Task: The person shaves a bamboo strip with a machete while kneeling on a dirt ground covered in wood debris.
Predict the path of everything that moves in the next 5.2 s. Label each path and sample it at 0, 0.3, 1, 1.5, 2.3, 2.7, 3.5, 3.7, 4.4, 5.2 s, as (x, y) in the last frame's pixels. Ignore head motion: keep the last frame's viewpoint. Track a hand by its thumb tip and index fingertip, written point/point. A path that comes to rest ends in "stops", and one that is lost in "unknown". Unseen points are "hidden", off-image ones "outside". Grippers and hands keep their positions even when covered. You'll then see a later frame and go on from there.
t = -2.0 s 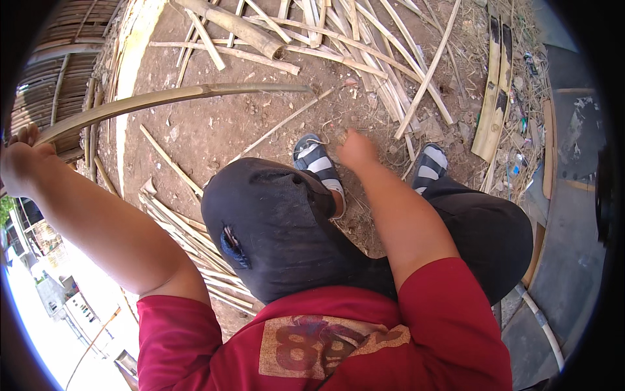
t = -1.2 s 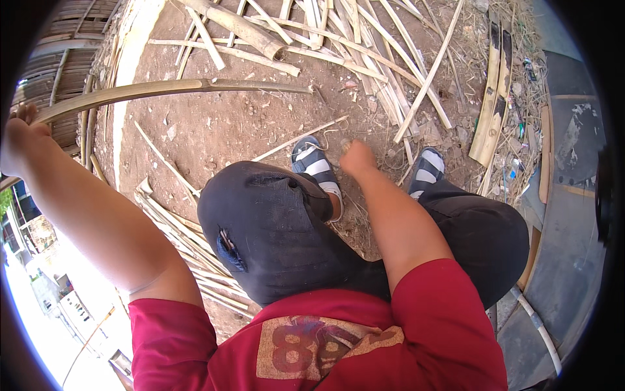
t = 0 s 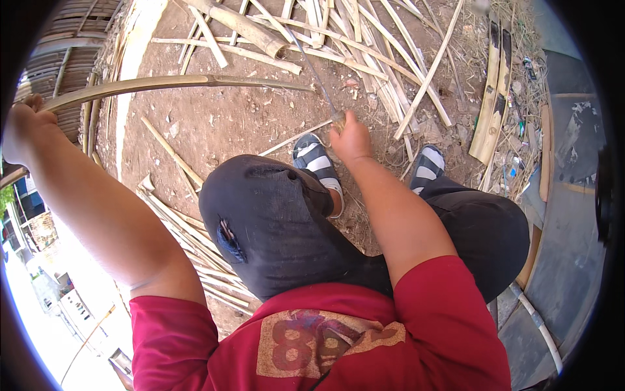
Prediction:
long bamboo strip: (168, 82) (169, 83) (169, 87) (166, 90) (168, 93) (164, 95) (166, 96) (168, 96) (168, 97) (164, 99)
machete: (318, 83) (333, 76) (328, 69) (327, 86) (319, 52) (335, 116) (328, 89) (317, 57) (327, 115) (332, 117)
right hand: (333, 130)/(342, 117) (338, 129)/(347, 121) (333, 124)/(343, 113) (338, 133)/(346, 124) (326, 107)/(342, 98) (350, 156)/(358, 150) (341, 137)/(349, 130) (328, 113)/(340, 101) (337, 148)/(347, 138) (347, 153)/(353, 142)

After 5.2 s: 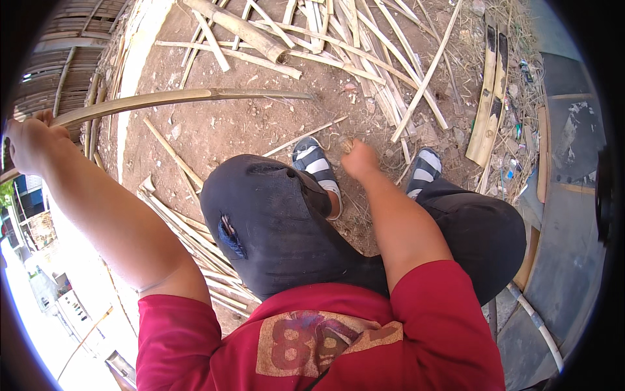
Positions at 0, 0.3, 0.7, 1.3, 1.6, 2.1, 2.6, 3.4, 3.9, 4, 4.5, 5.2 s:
long bamboo strip: (169, 97) (173, 97) (172, 98) (168, 99) (171, 100) (171, 101) (169, 103) (174, 104) (171, 108) (171, 108) (166, 115) (156, 86)
machete: (331, 119) (306, 56) (323, 84) (328, 113) (305, 55) (317, 47) (327, 105) (315, 90) (335, 121) (330, 96) (331, 120) (432, 3)
right hand: (346, 155)/(352, 145) (318, 111)/(327, 95) (337, 133)/(344, 122) (345, 149)/(351, 143) (318, 110)/(328, 95) (326, 108)/(334, 98) (343, 143)/(349, 138) (332, 143)/(336, 136) (346, 158)/(353, 149) (341, 149)/(348, 137) (346, 157)/(350, 150) (390, 67)/(395, 62)

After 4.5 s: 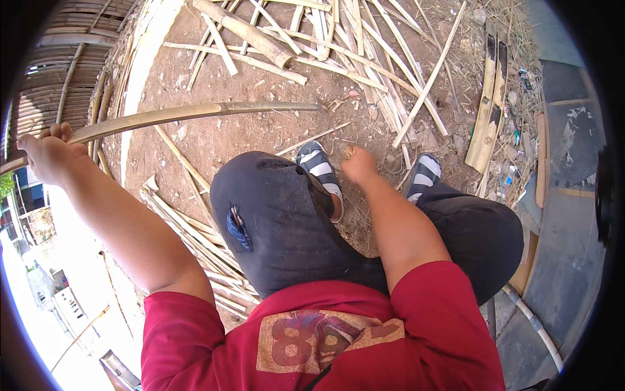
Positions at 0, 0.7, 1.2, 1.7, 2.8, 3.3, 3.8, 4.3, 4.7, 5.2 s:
long bamboo strip: (176, 113) (166, 86) (207, 67) (239, 69) (215, 79) (390, 50) (496, 63) (507, 77) (505, 56) (472, 38)
machete: (333, 125) (428, 12) (532, 32) hidden (499, 68) (543, 82) (494, 161) (484, 174) (505, 165) (467, 147)
wide split bamboo piece with charred patches: (489, 106) (489, 106) (489, 106) (489, 106) (489, 106) (489, 106) (489, 106) (501, 115) (512, 125) (511, 125)
left hand: (24, 145)/(41, 134) (41, 296)/(48, 279) (64, 265)/(70, 251) (79, 235)/(86, 226) (30, 258)/(31, 244) unknown
right hand: (347, 162)/(352, 155) (389, 73)/(394, 69) (487, 44)/(481, 51) (539, 64)/(540, 66) (469, 73)/(465, 76) (525, 142)/(524, 142) (481, 203)/(483, 202) (476, 210)/(479, 212) (490, 202)/(492, 202) (458, 169)/(463, 171)

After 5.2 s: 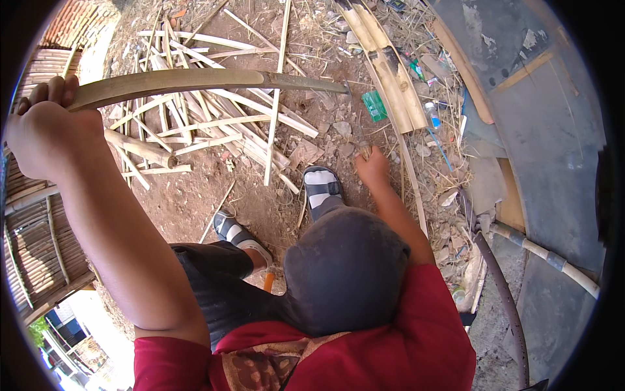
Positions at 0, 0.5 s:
left hand: (32, 107)/(36, 95) (41, 72)/(46, 69)

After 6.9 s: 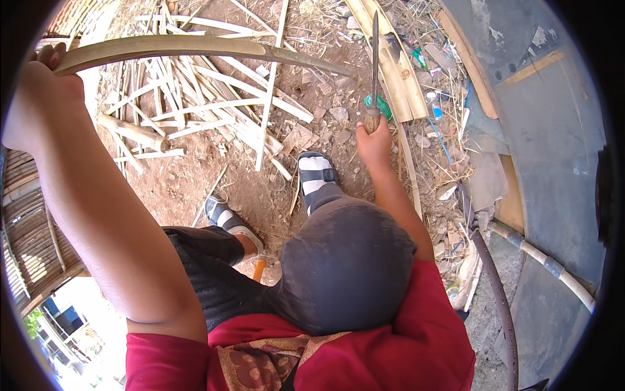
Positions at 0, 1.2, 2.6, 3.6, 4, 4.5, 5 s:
long bamboo strip: (186, 45) (131, 166) (159, 201) (141, 172) (153, 176) (158, 179) (163, 179)
machete: (375, 68) hidden hidden (85, 131) (107, 139) (107, 94) (123, 25)
right hand: (359, 126)/(370, 119) (195, 30)/(235, 16) (174, 61)/(192, 42) (170, 147)/(165, 128) (176, 143)/(174, 120) (185, 114)/(182, 90) (197, 86)/(201, 63)

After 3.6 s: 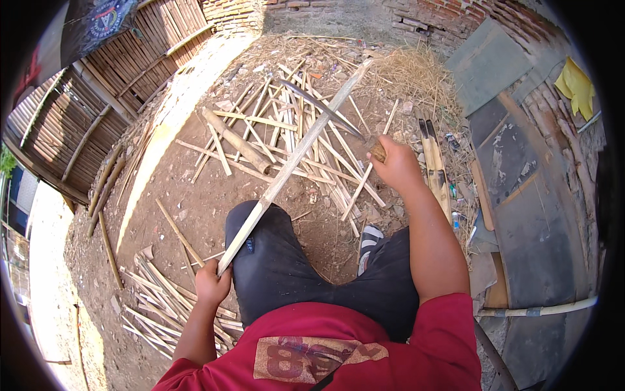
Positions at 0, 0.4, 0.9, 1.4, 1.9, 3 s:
long bamboo strip: (291, 164) (293, 174) stops
machete: (327, 112) (321, 127) (335, 109) (370, 92) (346, 101) (341, 122)
right hand: (375, 158)/(379, 149) (367, 160)/(371, 150) (372, 152)/(374, 142) (384, 145)/(387, 137) (380, 146)/(385, 140) (371, 148)/(376, 143)

